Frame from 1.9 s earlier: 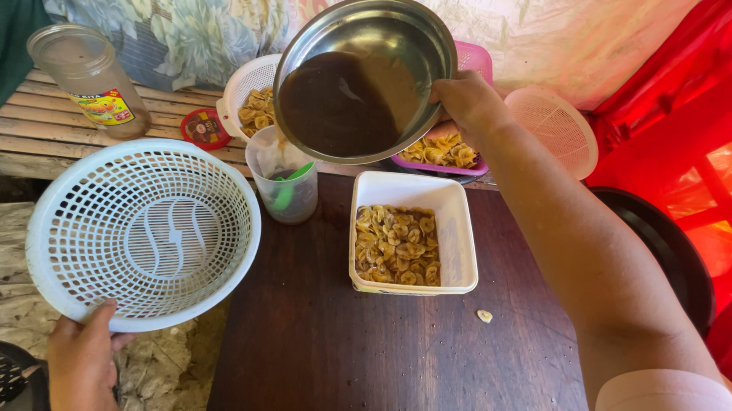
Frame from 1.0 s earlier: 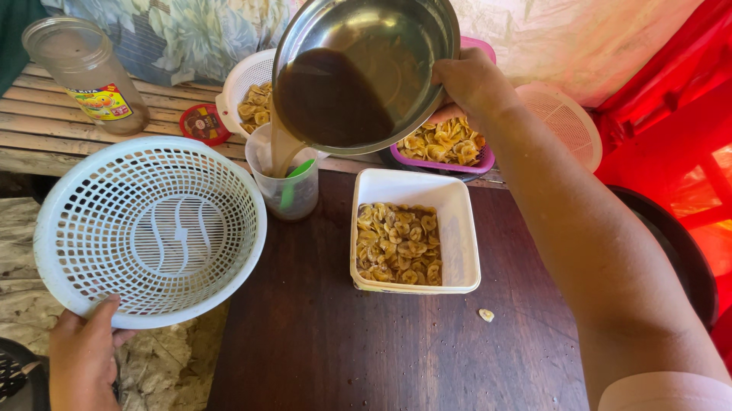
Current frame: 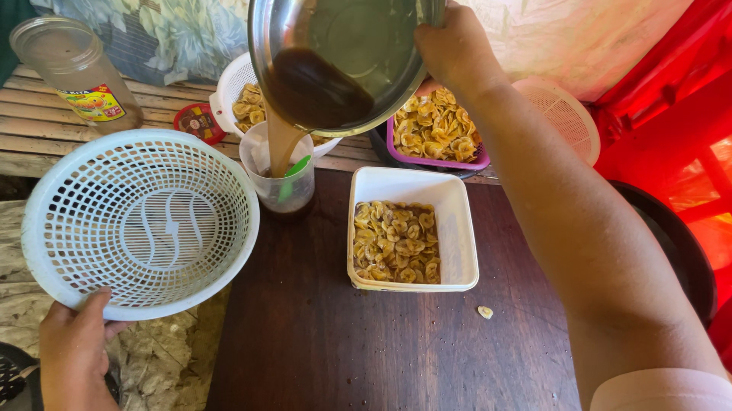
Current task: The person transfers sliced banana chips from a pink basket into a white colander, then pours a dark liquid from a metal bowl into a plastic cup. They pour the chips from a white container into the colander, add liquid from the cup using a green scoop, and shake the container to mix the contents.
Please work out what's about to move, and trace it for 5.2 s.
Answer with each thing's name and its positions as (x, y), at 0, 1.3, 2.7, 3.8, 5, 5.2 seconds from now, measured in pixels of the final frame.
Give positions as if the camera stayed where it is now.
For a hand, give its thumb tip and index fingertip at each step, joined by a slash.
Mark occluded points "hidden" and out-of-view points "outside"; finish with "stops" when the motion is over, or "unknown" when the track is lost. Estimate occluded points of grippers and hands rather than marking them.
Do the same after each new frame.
stainless steel bowl: (345, 46) (205, 86) (550, 192) (573, 242) stops
light blue round colander: (142, 224) (138, 223) (334, 92) (577, 211) (548, 204) (545, 212)
white square plastic tub: (412, 229) (412, 229) (412, 229) (423, 232) (649, 146) (646, 158)
batch of syrup-coated banana chips: (396, 242) (396, 242) (396, 242) (416, 241) (616, 210) (614, 228)
left hand: (102, 292)/(102, 283) (101, 294)/(96, 286) (196, 154)/(189, 123) (383, 199)/(365, 175) (495, 209)/(493, 200) (493, 208)/(493, 198)
right hand: (423, 31)/(415, 27) (323, 142)/(300, 70) (589, 233)/(573, 237) (462, 259)/(457, 242) (651, 223)/(680, 174) (650, 224)/(677, 195)

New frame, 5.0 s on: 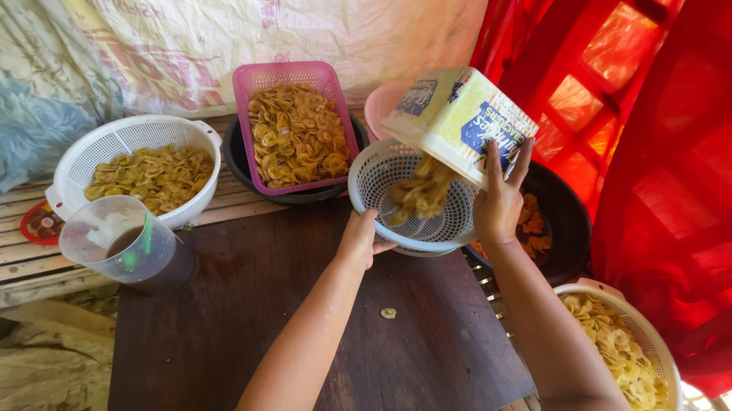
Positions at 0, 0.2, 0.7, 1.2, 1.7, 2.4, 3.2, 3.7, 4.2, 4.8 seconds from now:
white square plastic tub: (460, 123) (459, 134) (463, 175) (480, 154) (484, 148) (306, 191) (263, 264) (247, 289) (249, 287) (267, 285)
batch of syrup-coated banana chips: (421, 192) (417, 206) stops
left hand: (374, 212)/(375, 202) (372, 211)/(374, 201) (375, 212)/(374, 203) (371, 206)/(373, 199) (370, 206)/(372, 196) (253, 235)/(238, 205) unknown
right hand: (494, 186)/(492, 140) (491, 188)/(494, 159) (506, 209)/(508, 188) (518, 192)/(522, 170) (528, 195)/(533, 162) (410, 218)/(402, 186) (468, 194)/(485, 179) (459, 235)/(465, 207) (457, 225)/(465, 209) (487, 216)/(496, 204)

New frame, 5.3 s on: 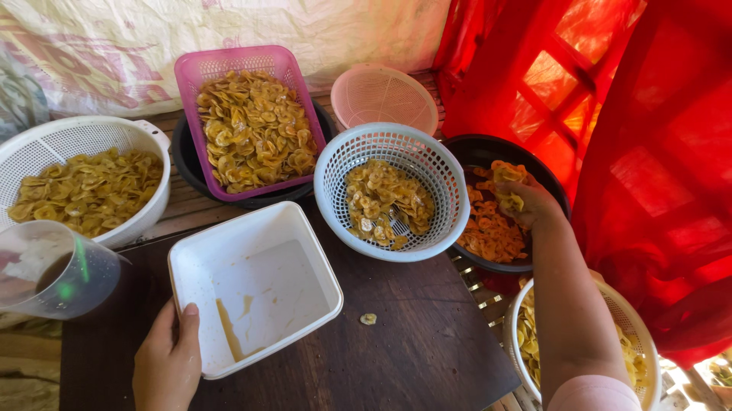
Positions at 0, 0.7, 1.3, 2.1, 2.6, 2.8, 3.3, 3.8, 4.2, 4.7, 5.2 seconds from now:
white square plastic tub: (255, 289) (238, 305) (238, 305) (238, 305) (238, 305) (238, 305) (261, 281) stops
handful of banana chips: (509, 188) (347, 207) (299, 228) (267, 282) (260, 294) stops
handful of banana chips: hidden hidden hidden hidden hidden hidden hidden hidden hidden (482, 238) (513, 205)
left hand: (192, 308)/(180, 295) (295, 234)/(286, 207) (227, 230)/(228, 220) (140, 228)/(143, 218) (161, 206)/(149, 177) (168, 215)/(139, 179) (195, 245)/(182, 228) (189, 252)/(181, 238) stops
right hand: (500, 186)/(506, 170) (312, 233)/(301, 195) (263, 256)/(261, 219) (252, 287)/(247, 241) (252, 306)/(267, 278) (261, 306)/(256, 290) (491, 165)/(507, 156) (444, 231)/(456, 216) (447, 230)/(456, 217) (462, 220)/(463, 215) (511, 198)/(512, 191)

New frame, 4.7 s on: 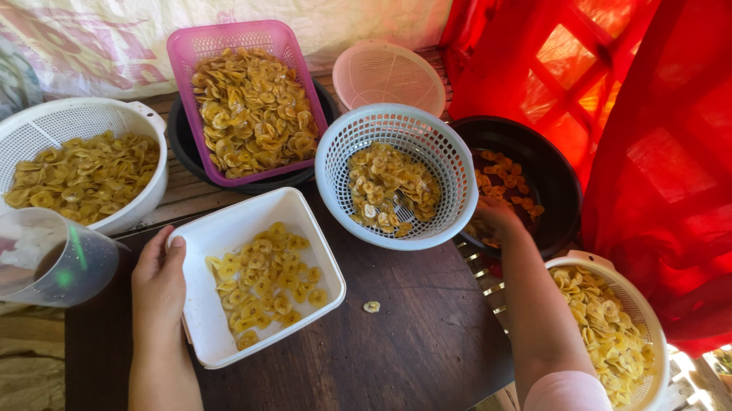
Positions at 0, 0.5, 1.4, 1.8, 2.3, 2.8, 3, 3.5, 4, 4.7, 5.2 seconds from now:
clear plastic measuring cup: (57, 258) (57, 258) (57, 258) (53, 263) (97, 275) (108, 275) (111, 276) (115, 279) (120, 281) (118, 283) (114, 284)
green plastic scoop: (75, 255) (75, 255) (75, 255) (75, 255) (120, 274) (134, 278) (128, 270) (143, 272) (161, 252) (278, 255) (128, 267)
handful of banana chips: (486, 226) (519, 192) (251, 292) hidden hidden hidden hidden hidden hidden hidden hidden
left hand: (180, 240)/(175, 226) (178, 239)/(172, 227) outside outside (36, 280)/(34, 289) (56, 280)/(57, 290) (62, 282)/(60, 292) (59, 281)/(61, 291) (57, 280)/(61, 289) (54, 278)/(57, 288) (59, 281)/(63, 290)
right hand: (466, 207)/(467, 202) (517, 185)/(518, 178) (250, 252)/(249, 245) (192, 264)/(188, 253) (117, 261)/(110, 244) (128, 263)/(132, 263) (104, 266)/(104, 260) (133, 263)/(131, 256) (208, 224)/(201, 229) (317, 257)/(309, 247) (136, 273)/(117, 272)

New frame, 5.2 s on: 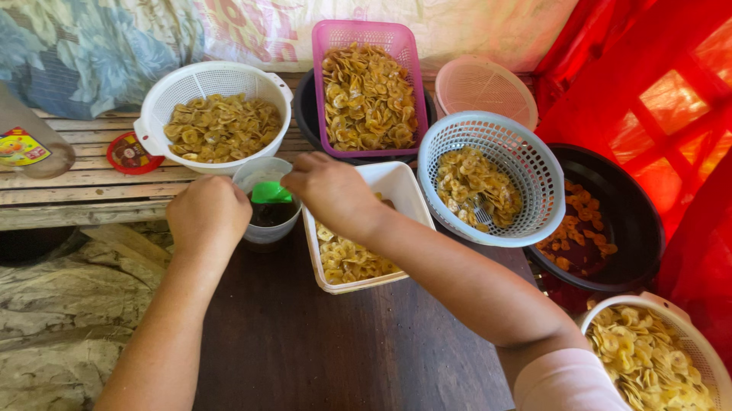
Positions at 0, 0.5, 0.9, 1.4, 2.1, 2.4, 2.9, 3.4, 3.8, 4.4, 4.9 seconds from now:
white square plastic tub: (366, 227) (366, 227) (366, 227) (366, 227) (366, 227) (366, 227) (365, 218) (353, 162) (353, 184) (360, 172) (353, 183)
clear plastic measuring cup: (268, 201) (267, 203) (262, 204) (263, 202) (247, 198) (229, 184) (227, 179) stops
green plastic scoop: (278, 192) (278, 199) (303, 184) (389, 213) (246, 181) stops
left hand: (233, 188)/(231, 197) (232, 189)/(231, 197) (228, 189)/(225, 199) (226, 188)/(222, 196) (210, 179)/(205, 182) (192, 156)/(187, 156) (317, 222)/(311, 208) (295, 185)/(283, 154) (299, 201)/(293, 175) (301, 200)/(300, 178) (295, 204)/(293, 181)
right hand: (299, 191)/(286, 187) (308, 179)/(305, 176) (357, 166)/(351, 167) (430, 219)/(424, 210) (341, 184)/(337, 154) (414, 221)/(428, 202) (426, 216)/(429, 183) (420, 182)/(428, 146) (417, 193)/(419, 157) (426, 196)/(430, 155) (423, 202)/(424, 160)

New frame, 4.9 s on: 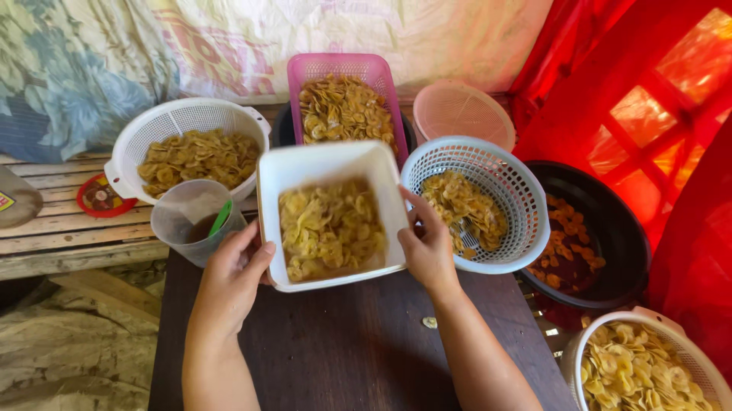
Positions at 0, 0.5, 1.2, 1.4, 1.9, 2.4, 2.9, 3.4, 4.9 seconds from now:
white square plastic tub: (332, 216) (332, 213) (334, 229) (335, 209) (337, 198) (335, 202) (336, 204) (335, 204) (338, 229)

